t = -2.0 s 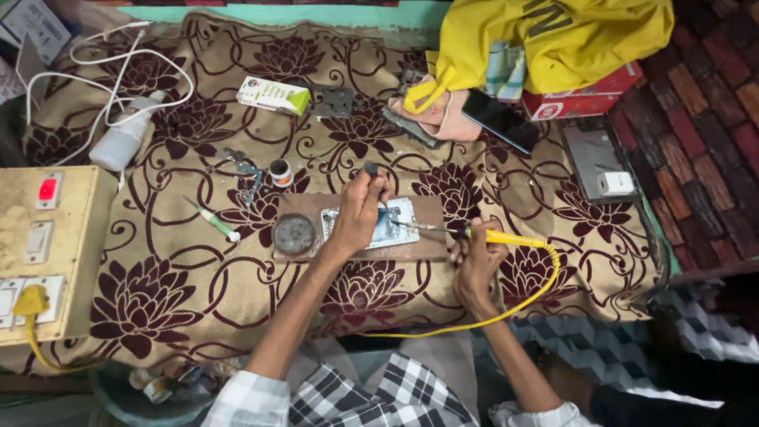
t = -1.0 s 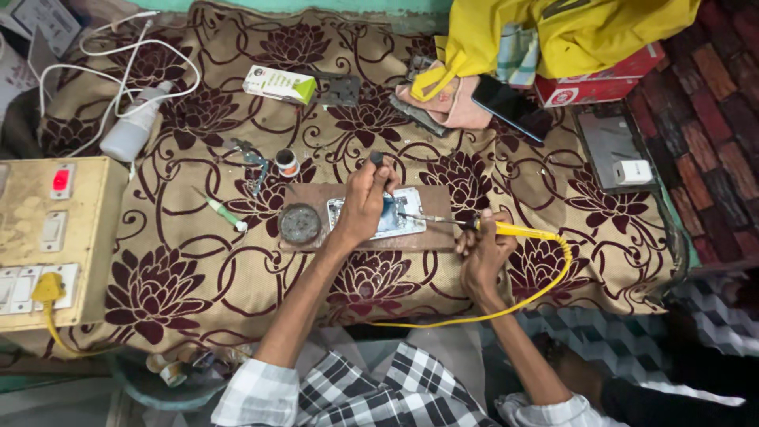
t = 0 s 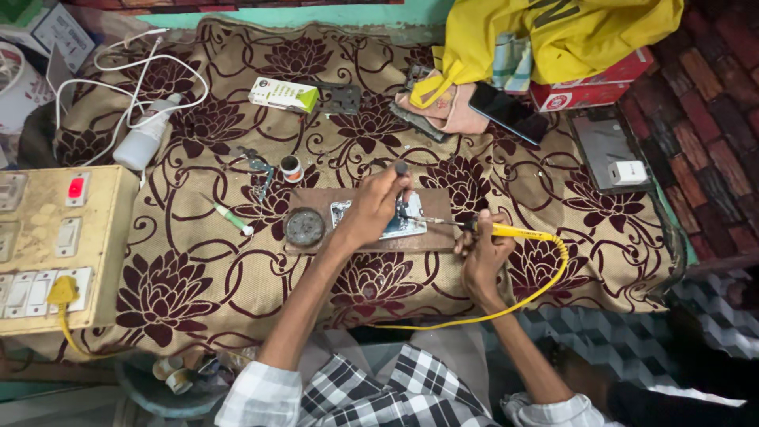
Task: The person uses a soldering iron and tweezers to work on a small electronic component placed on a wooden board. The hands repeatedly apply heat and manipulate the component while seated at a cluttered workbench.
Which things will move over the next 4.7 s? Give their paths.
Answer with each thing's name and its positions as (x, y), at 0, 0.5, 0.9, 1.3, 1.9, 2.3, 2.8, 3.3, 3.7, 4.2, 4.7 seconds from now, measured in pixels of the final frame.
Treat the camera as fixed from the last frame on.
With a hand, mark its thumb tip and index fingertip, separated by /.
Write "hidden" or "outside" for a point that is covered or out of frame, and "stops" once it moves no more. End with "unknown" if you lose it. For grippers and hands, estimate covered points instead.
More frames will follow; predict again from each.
dark-handled thin hand tool: (402, 181) (377, 181) (375, 180) (380, 184) (378, 184) (379, 182) (376, 181) (379, 182) (377, 181) (376, 182) (381, 185)
left hand: (404, 180)/(406, 192) (379, 176)/(390, 182) (376, 176)/(387, 187) (383, 177)/(387, 191) (379, 178)/(387, 193) (383, 176)/(386, 189) (376, 175)/(385, 191) (381, 176)/(387, 190) stops

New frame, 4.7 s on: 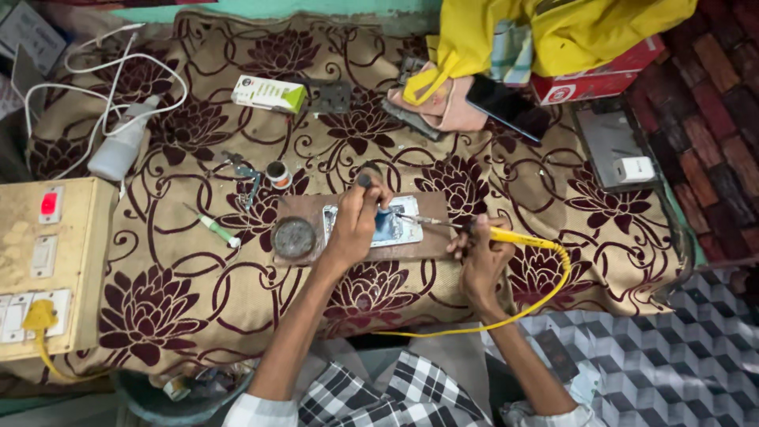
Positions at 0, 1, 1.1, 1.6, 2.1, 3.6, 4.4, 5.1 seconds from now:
yellow soldering iron: (477, 231) (495, 232) (494, 238) (507, 224) (490, 234) (482, 236) (487, 240) (483, 233)
left hand: (374, 187)/(380, 198) (379, 181)/(387, 193) (379, 178)/(388, 193) (367, 180)/(380, 186) stops
right hand: (483, 217)/(479, 229) (496, 228)/(494, 223) (491, 235)/(492, 231) (519, 217)/(504, 223) (502, 227)/(493, 237) (493, 226)/(490, 237) (496, 229)/(494, 241) (490, 222)/(487, 237)

